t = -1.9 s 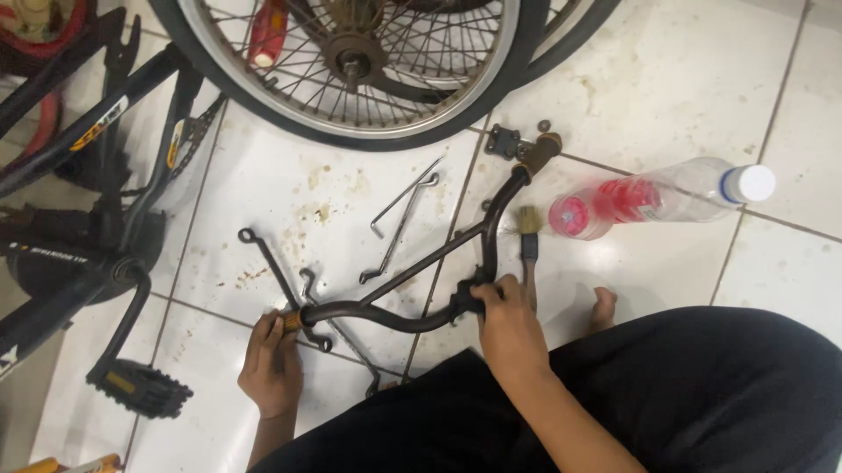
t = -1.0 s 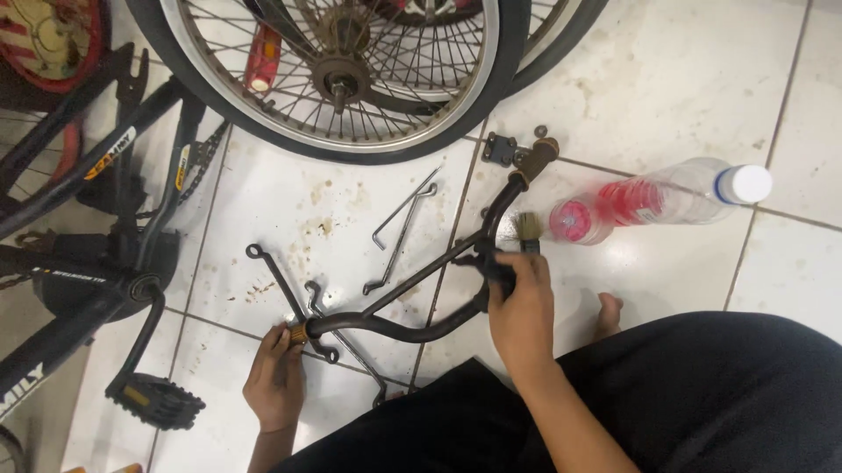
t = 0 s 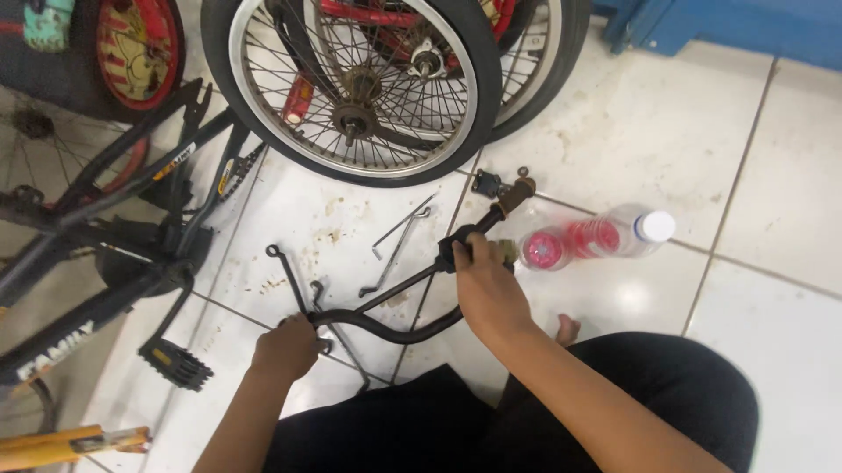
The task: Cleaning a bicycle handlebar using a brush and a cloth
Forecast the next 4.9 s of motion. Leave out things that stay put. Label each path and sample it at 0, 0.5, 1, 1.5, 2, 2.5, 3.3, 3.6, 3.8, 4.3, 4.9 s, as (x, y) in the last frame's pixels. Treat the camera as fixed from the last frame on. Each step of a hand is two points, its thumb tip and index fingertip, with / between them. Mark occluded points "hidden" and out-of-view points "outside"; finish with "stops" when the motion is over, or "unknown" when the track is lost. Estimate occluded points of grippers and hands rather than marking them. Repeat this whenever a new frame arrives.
black bicycle handlebar: (410, 281) (415, 284) (414, 289) (410, 295) (410, 296) (410, 297) (406, 296) (408, 294) (409, 292) (411, 290) (398, 300)
small black cloth: (455, 248) (474, 227) (478, 224) (474, 208) (483, 194) (481, 208) (419, 267) (456, 245) (428, 271) (475, 232) (447, 263)
left hand: (321, 344)/(299, 326) (297, 333)/(295, 338) (304, 331)/(304, 318) (305, 333)/(304, 322) (305, 335)/(301, 320) (306, 333)/(303, 323) (303, 333)/(301, 322) stops
right hand: (470, 281)/(460, 250) (489, 247)/(487, 215) (498, 248)/(497, 206) (487, 221)/(481, 195) (477, 214)/(488, 185) (484, 229)/(483, 201) (432, 290)/(418, 272) (471, 269)/(457, 243) (443, 301)/(427, 265) (482, 274)/(483, 237) (465, 300)/(455, 253)

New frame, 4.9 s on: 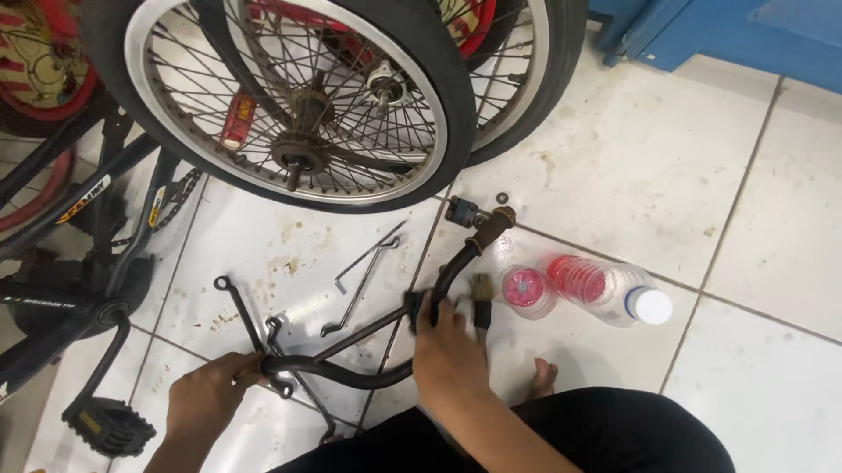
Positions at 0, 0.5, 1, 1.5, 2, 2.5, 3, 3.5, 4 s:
black bicycle handlebar: (370, 330) (371, 330) (374, 328) (373, 325) (379, 321) (379, 327) (383, 322) stops
small black cloth: (420, 306) (443, 279) (443, 275) (434, 283) (434, 284) (427, 329) (433, 363) (431, 351) (432, 355)
right hand: (439, 350)/(429, 294) (447, 324)/(447, 269) (451, 326)/(452, 261) (446, 331)/(436, 271) (452, 326)/(435, 274) (458, 377)/(432, 323) (459, 393)/(437, 337) (457, 386)/(434, 330) (452, 389)/(428, 337)

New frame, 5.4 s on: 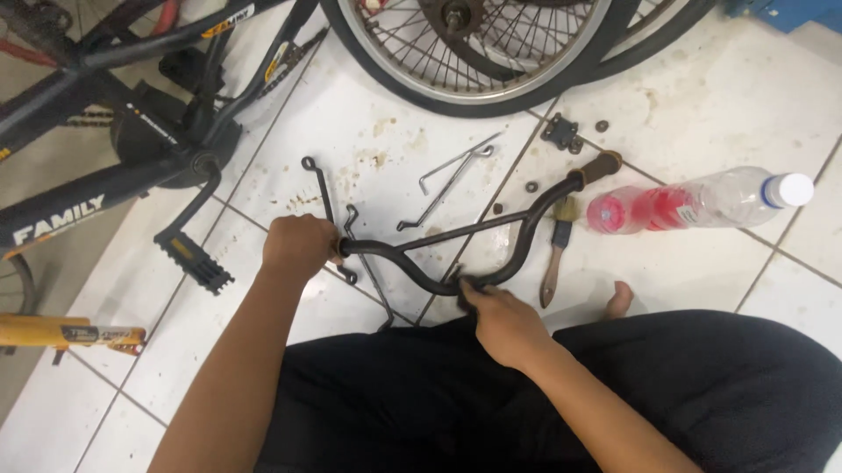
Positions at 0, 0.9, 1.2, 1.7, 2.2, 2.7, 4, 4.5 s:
small black cloth: (464, 289) (457, 283) (485, 282) (487, 284) (486, 288) (422, 276) (494, 279) (490, 285)
right hand: (482, 309)/(466, 282) (466, 323)/(462, 286) (504, 314)/(500, 274) (509, 316)/(500, 270) (511, 322)/(501, 278) (444, 301)/(422, 260) (502, 311)/(498, 268) (491, 321)/(487, 278)

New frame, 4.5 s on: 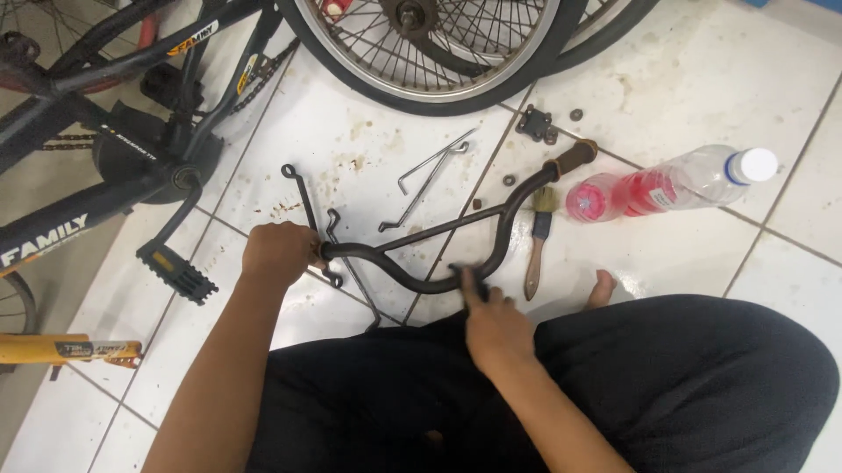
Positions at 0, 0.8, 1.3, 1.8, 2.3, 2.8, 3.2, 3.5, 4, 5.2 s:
small black cloth: (471, 281) (477, 286) (467, 278) (460, 269) (477, 272) (462, 275) (451, 291) (478, 277) (469, 281) (382, 277)
right hand: (473, 317)/(468, 275) (490, 315)/(483, 266) (488, 311)/(484, 250) (480, 307)/(470, 261) (474, 306)/(484, 258) (464, 315)/(467, 258) (457, 329)/(452, 286) (482, 318)/(484, 274) (481, 325)/(483, 272) (399, 314)/(379, 261)

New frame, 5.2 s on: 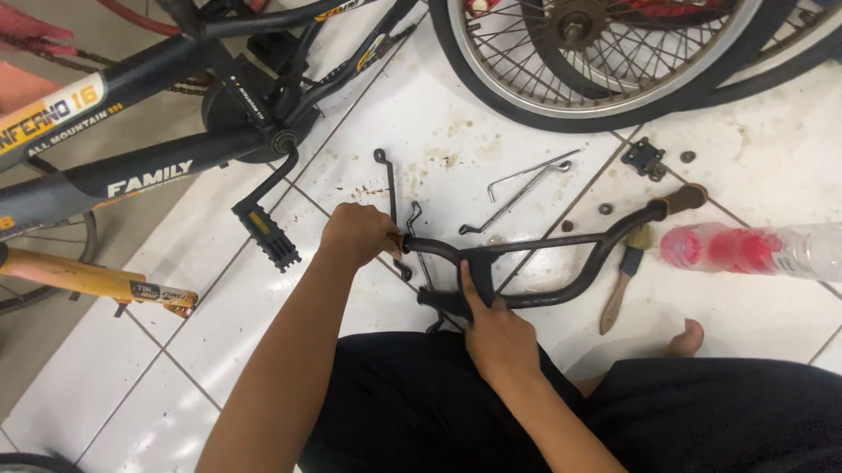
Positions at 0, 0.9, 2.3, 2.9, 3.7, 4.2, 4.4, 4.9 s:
black bicycle handlebar: (542, 243) (531, 246) (515, 249) (508, 250) (535, 246) (537, 247) (523, 249) (529, 247)
small black cloth: (466, 282) (418, 248) (583, 262) (586, 258) (518, 258) (494, 255) (526, 265) (520, 262)
right hand: (478, 323)/(465, 266) (417, 284)/(413, 236) (585, 290)/(595, 234) (586, 284)/(599, 230) (505, 313)/(498, 254) (480, 304)/(471, 248) (527, 300)/(530, 245) (529, 299)/(523, 240)

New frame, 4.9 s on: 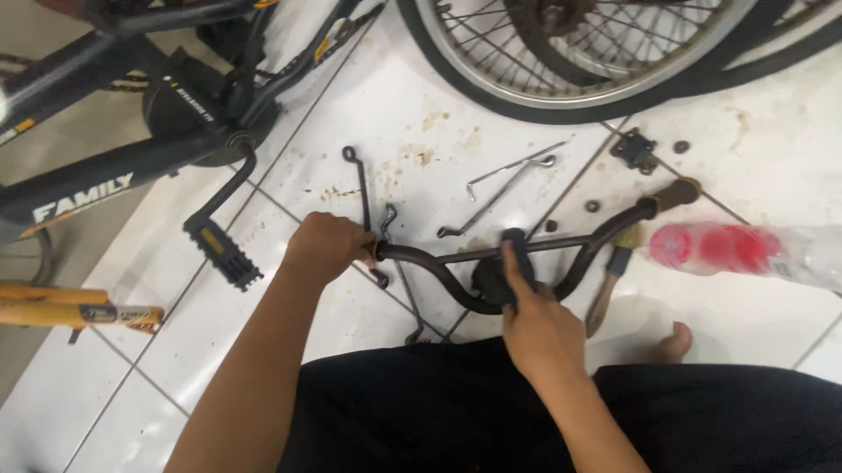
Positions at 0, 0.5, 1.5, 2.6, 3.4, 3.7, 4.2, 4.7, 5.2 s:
small black cloth: (501, 269) (518, 272) (496, 276) (417, 259) (405, 264) (394, 254) (413, 262) (431, 275) (459, 274)
left hand: (367, 259)/(345, 257) (368, 258)/(362, 244) (372, 258)/(352, 255) (371, 258)/(375, 236) (372, 259)/(377, 236) (372, 255)/(375, 232) (376, 259)/(376, 233) (362, 264)/(368, 260) (362, 256)/(361, 261)
right hand: (512, 310)/(505, 245) (527, 307)/(528, 243) (503, 314)/(505, 248) (391, 307)/(399, 250) (408, 312)/(396, 264) (392, 301)/(380, 244) (412, 309)/(396, 249) (430, 322)/(420, 256) (466, 315)/(454, 253)

